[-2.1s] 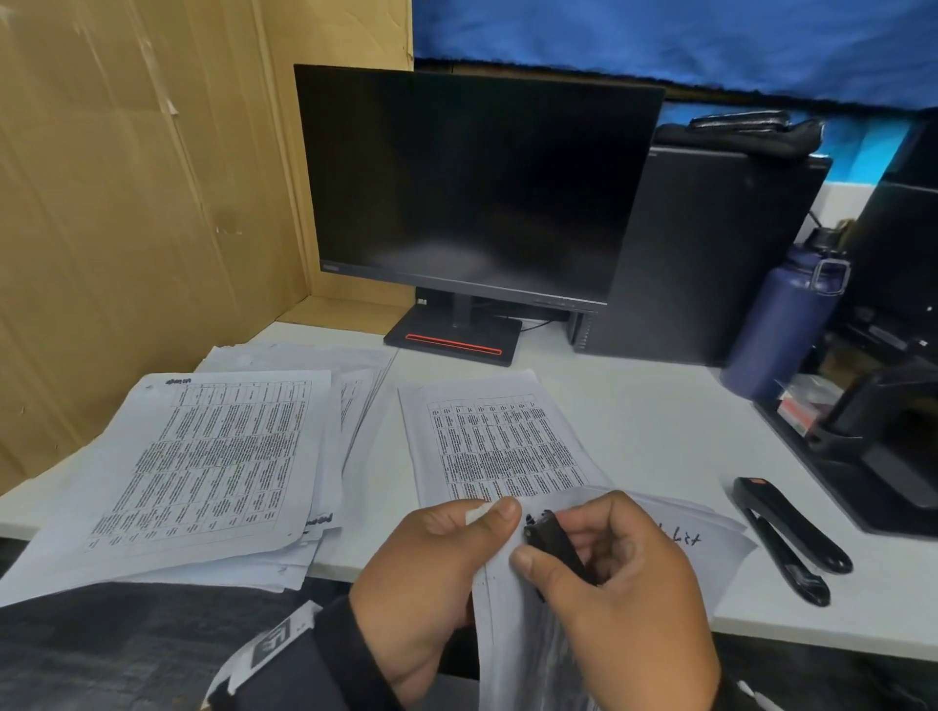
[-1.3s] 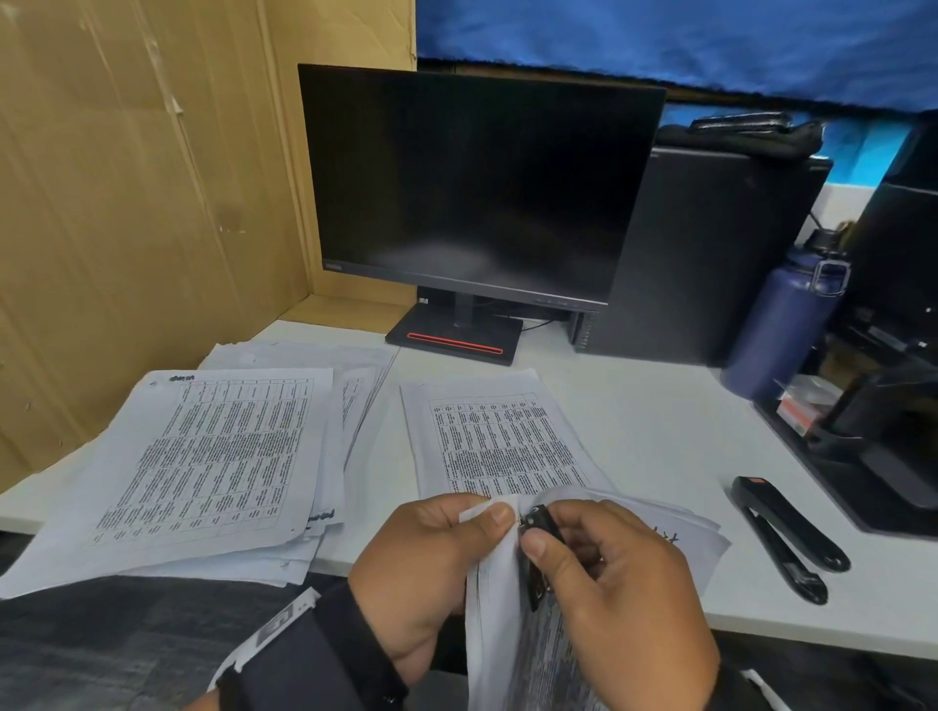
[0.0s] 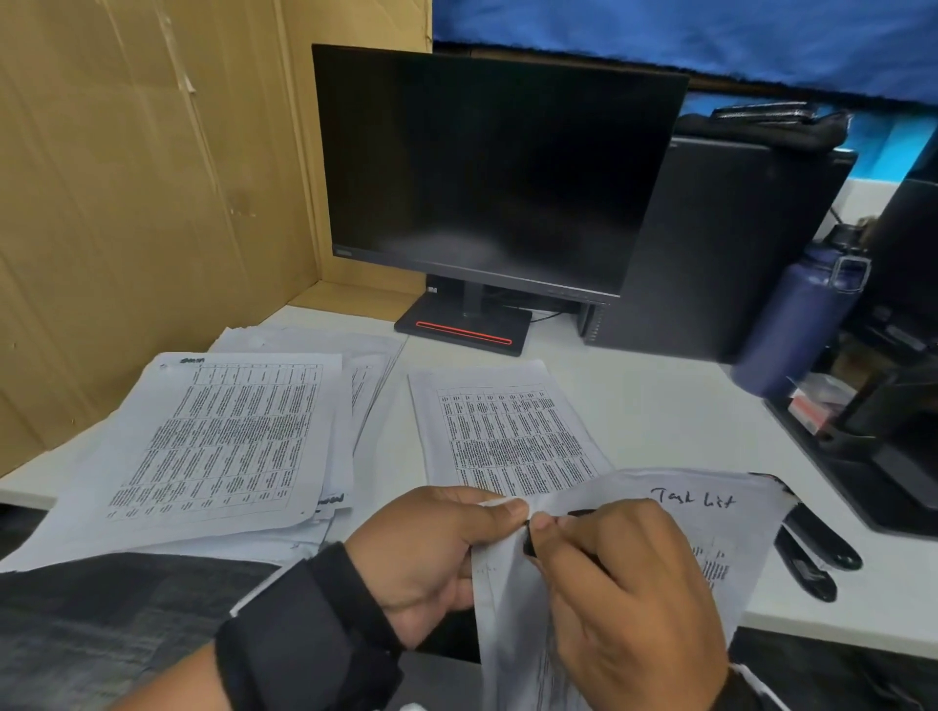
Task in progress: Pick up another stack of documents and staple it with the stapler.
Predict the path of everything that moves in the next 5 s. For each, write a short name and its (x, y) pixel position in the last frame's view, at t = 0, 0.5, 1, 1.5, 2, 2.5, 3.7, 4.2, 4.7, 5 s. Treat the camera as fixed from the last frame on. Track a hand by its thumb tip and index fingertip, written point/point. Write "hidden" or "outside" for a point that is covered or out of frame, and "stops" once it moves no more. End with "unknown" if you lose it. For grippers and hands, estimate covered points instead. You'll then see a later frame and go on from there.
paper stack marked "Task List": (545, 645) (549, 643) (542, 644) (562, 615) (565, 611) (544, 632) (519, 641) (526, 650) (522, 645) (522, 639)
small black staple remover: (539, 537) (566, 531) (552, 541) (692, 493) (729, 522) stops
left hand: (526, 518)/(540, 525) (522, 508)/(534, 524) (513, 517)/(522, 529) (492, 493)/(511, 505) (495, 491)/(509, 497) (534, 519)/(545, 519) (546, 516)/(550, 547) (549, 526)/(555, 524) (540, 536)/(538, 530) (520, 528)/(524, 527)
right hand: (550, 535)/(545, 525) (540, 539)/(555, 499) (533, 549)/(538, 520) (678, 479)/(711, 487) (724, 453)/(727, 455) (563, 534)/(562, 539) (559, 547)/(567, 557) (545, 527)/(569, 556) (548, 550)/(561, 559) (533, 542)/(530, 543)

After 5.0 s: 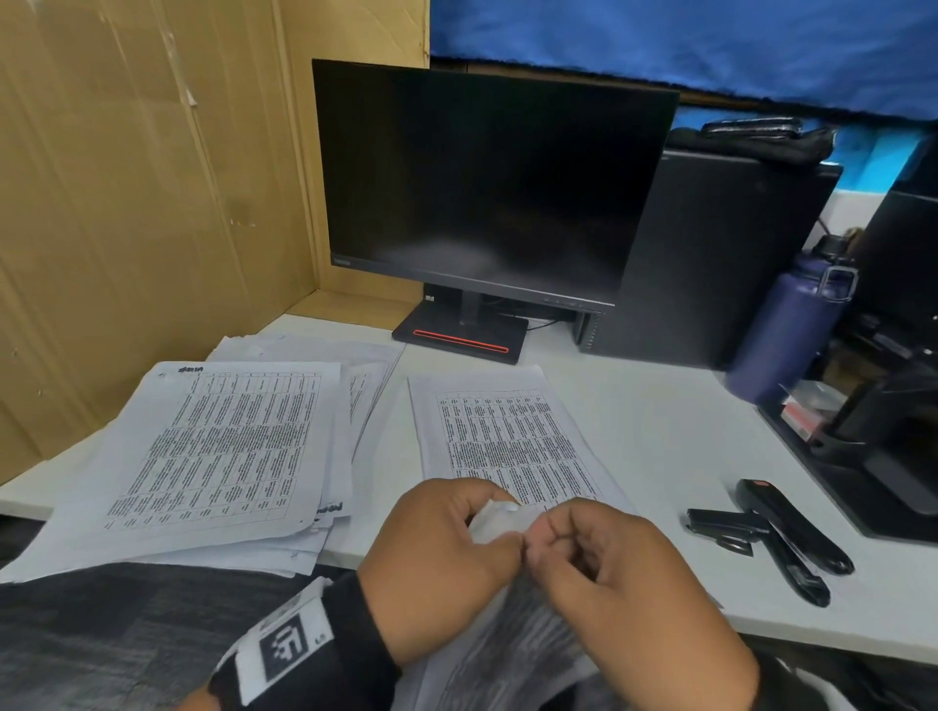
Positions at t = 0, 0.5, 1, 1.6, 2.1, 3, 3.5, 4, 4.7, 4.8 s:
paper stack marked "Task List": (520, 645) (524, 643) (527, 646) (526, 646) (531, 644) (546, 694) (468, 625) (423, 465) (480, 483) (502, 503)
left hand: (518, 534)/(522, 534) (537, 545)/(529, 541) (541, 544)/(535, 549) (531, 540)/(529, 537) (547, 543)/(537, 531) (565, 609)/(554, 602) (468, 508)/(457, 492) (302, 295)/(298, 273) (364, 331)/(368, 306) (382, 349)/(396, 322)
right hand: (531, 549)/(528, 549) (540, 532)/(540, 532) (538, 542)/(554, 528) (538, 558)/(543, 541) (544, 533)/(551, 528) (579, 619)/(573, 625) (555, 623)/(530, 614) (525, 667)/(517, 674) (579, 499)/(601, 426) (581, 500)/(582, 455)

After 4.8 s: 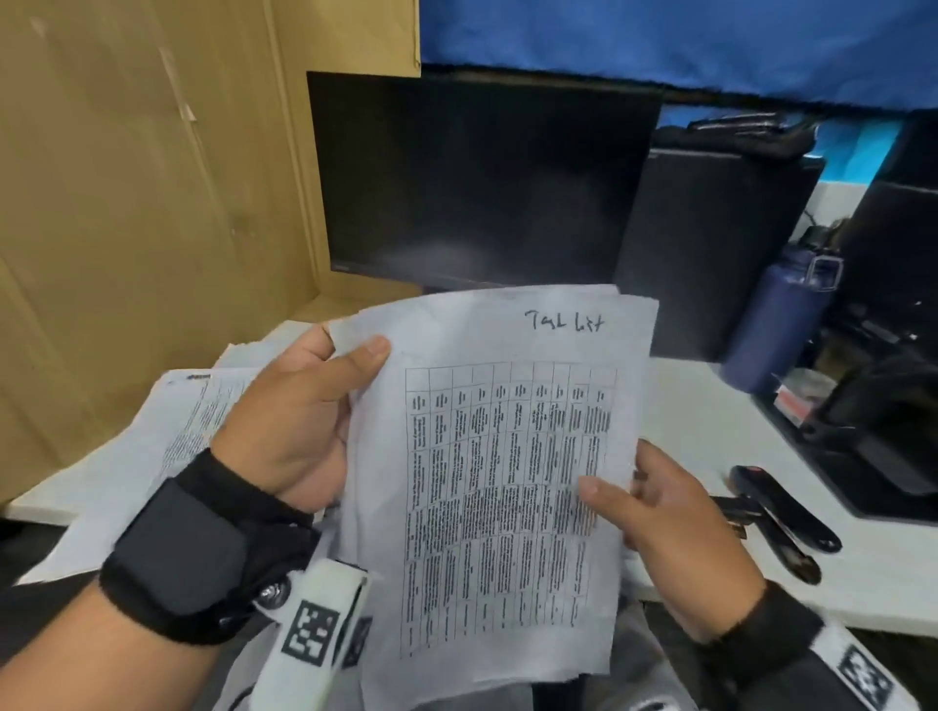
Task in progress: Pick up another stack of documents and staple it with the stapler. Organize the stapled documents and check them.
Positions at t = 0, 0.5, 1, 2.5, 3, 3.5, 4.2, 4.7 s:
paper stack marked "Task List": (501, 491) (580, 388) (561, 370) (538, 345) (538, 353) (560, 312) (559, 315) (545, 347)
left hand: (384, 349)/(396, 323) (447, 402)/(495, 374) (473, 380)/(433, 324) (459, 386)/(468, 359) (449, 460)/(458, 442) (418, 348)/(437, 356) (468, 312)/(389, 225) (461, 361)/(478, 343)
right hand: (577, 486)/(577, 445) (667, 369)/(664, 331) (644, 386)/(655, 316) (613, 377)/(623, 334) (609, 394)/(609, 385) (644, 340)/(772, 227) (676, 291)/(664, 313) (608, 380)/(623, 365)

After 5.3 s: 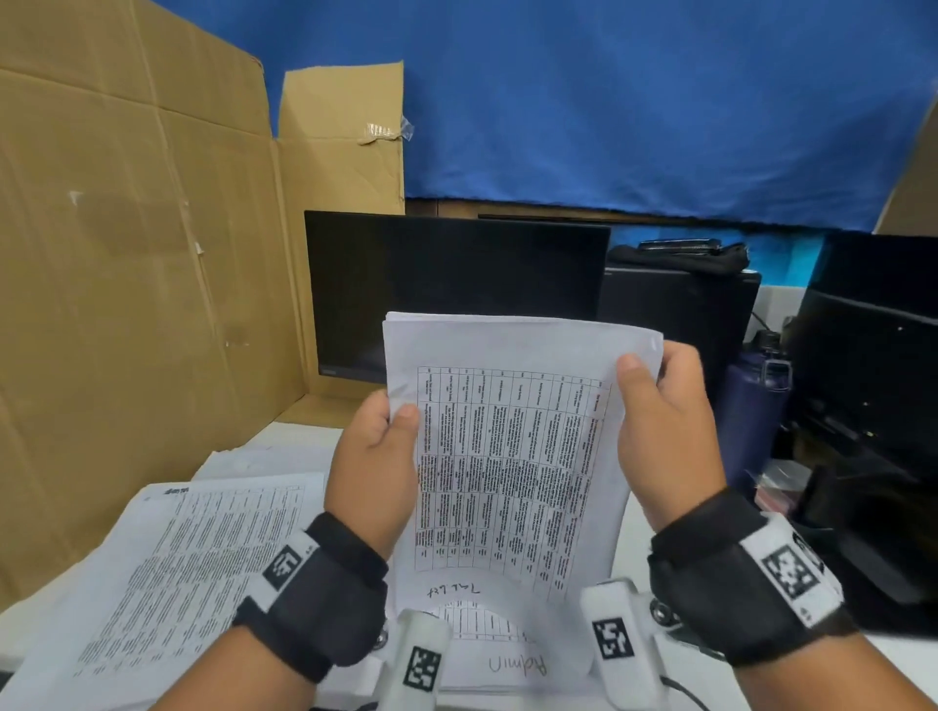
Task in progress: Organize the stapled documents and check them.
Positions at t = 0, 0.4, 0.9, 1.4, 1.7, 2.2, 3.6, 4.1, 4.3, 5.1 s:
paper stack marked "Task List": (509, 469) (502, 465) (507, 480) (424, 572) (464, 622) (526, 672) outside (517, 626) (498, 556) (496, 555)
black stapler with orange tab: (767, 634) (767, 634) (767, 634) (767, 634) (740, 614) (756, 535) (701, 672) (766, 579) (795, 616) (792, 645)
left hand: (409, 399)/(438, 386) (401, 390)/(432, 382) (400, 374)/(435, 379) (320, 435)/(347, 464) (384, 492)/(396, 539) (461, 564)/(457, 605) outside (442, 482)/(445, 520) (422, 457)/(421, 460) (442, 470)/(421, 476)
right hand: (630, 350)/(626, 356) (638, 334)/(607, 367) (651, 327)/(619, 356) (712, 533)/(741, 532) (746, 589)/(763, 637) (814, 463)/(745, 464) (758, 559)/(637, 569) (716, 547)/(722, 547) (747, 605)/(764, 640) (734, 588)/(779, 588)

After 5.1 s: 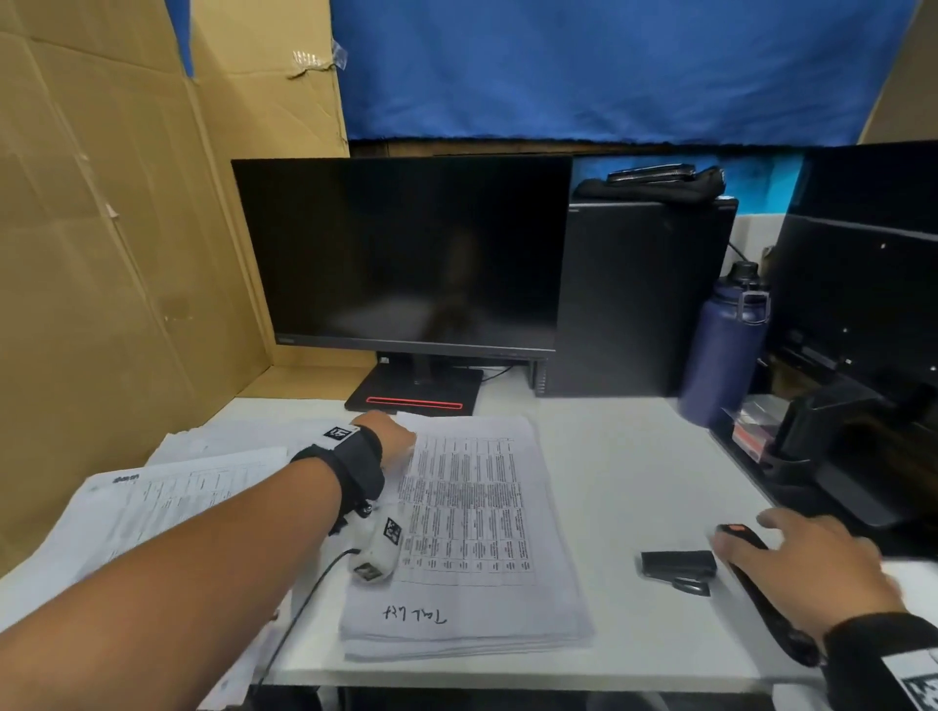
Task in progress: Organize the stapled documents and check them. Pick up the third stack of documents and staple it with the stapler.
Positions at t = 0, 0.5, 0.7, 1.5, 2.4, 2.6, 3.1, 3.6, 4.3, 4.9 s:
paper stack marked "Task List": (466, 516) (425, 526) stops
small black staple remover: (679, 567) (679, 567) (677, 558) (669, 517) (617, 580) (572, 607) (562, 603) (548, 613) (490, 611) (487, 612)
black stapler with orange tab: (762, 589) (754, 601) (750, 608) stops
paper stack with bold black corner label: (147, 503) (147, 503) (88, 588) outside (472, 690) outside outside outside outside outside
left hand: (409, 433)/(389, 441) (191, 527)/(134, 504) (187, 535)/(113, 493) (113, 402)/(115, 416) (426, 543)/(450, 526) (472, 590)/(491, 575) (493, 612)/(506, 607) (489, 643)/(504, 631) (446, 572)/(468, 567) (455, 581)/(477, 577)
right hand: (708, 528)/(754, 523) (604, 544)/(622, 503) (576, 562)/(589, 507) (668, 528)/(659, 504) (517, 583)/(525, 489) (496, 612)/(493, 574) (510, 605)/(509, 600) (496, 612)/(510, 626) (458, 621)/(482, 605) (465, 622)/(480, 579)

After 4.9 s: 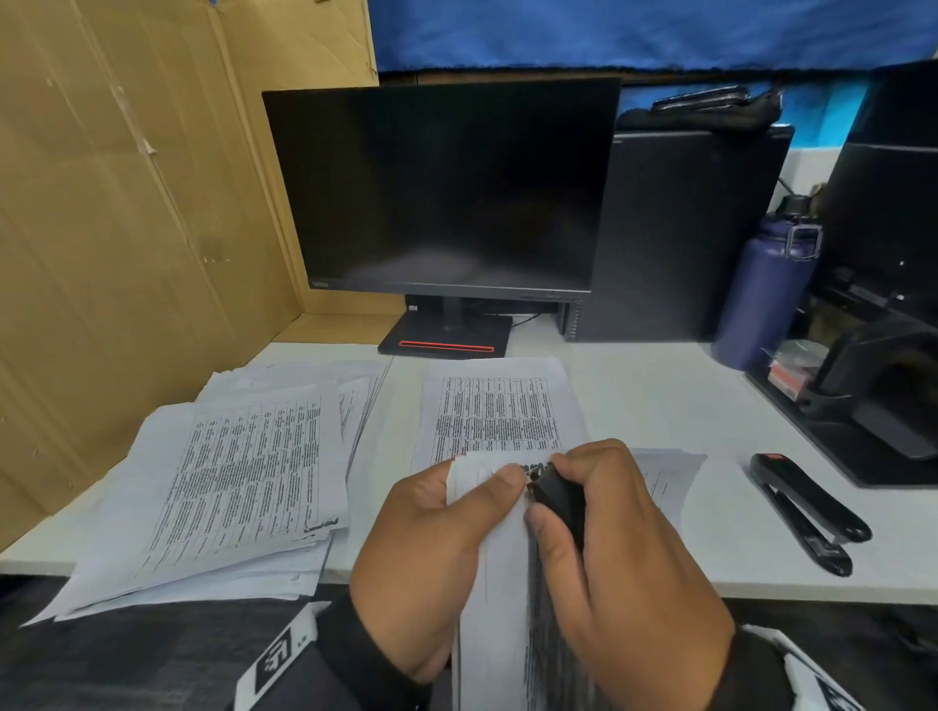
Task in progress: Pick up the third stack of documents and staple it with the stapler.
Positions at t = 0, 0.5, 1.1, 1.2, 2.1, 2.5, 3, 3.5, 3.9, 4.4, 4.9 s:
small black staple remover: (558, 498) (562, 500) (566, 497) (560, 496) (547, 508) (547, 517) (554, 516) (550, 512) (562, 495) (652, 454) (686, 492)
paper stack with bold black corner label: (520, 616) (524, 617) (528, 620) (525, 621) (529, 627) (523, 634) (520, 629) (525, 623) (534, 641) (531, 604) (512, 480)
left hand: (520, 479)/(540, 477) (526, 477)/(545, 474) (539, 481)/(541, 477) (539, 482)/(541, 486) (519, 487)/(533, 493) (517, 493)/(526, 494) (514, 479)/(522, 483) (533, 488)/(536, 494) (533, 529)/(542, 525) (464, 466)/(472, 464) (381, 350)/(392, 352)
right hand: (534, 511)/(545, 476) (527, 517)/(546, 496) (537, 504)/(556, 483) (532, 505)/(560, 500) (518, 519)/(565, 524) (520, 530)/(564, 527) (518, 532)/(554, 511) (529, 519)/(549, 508) (537, 496)/(579, 501) (663, 444)/(676, 464) (675, 423)/(663, 430)

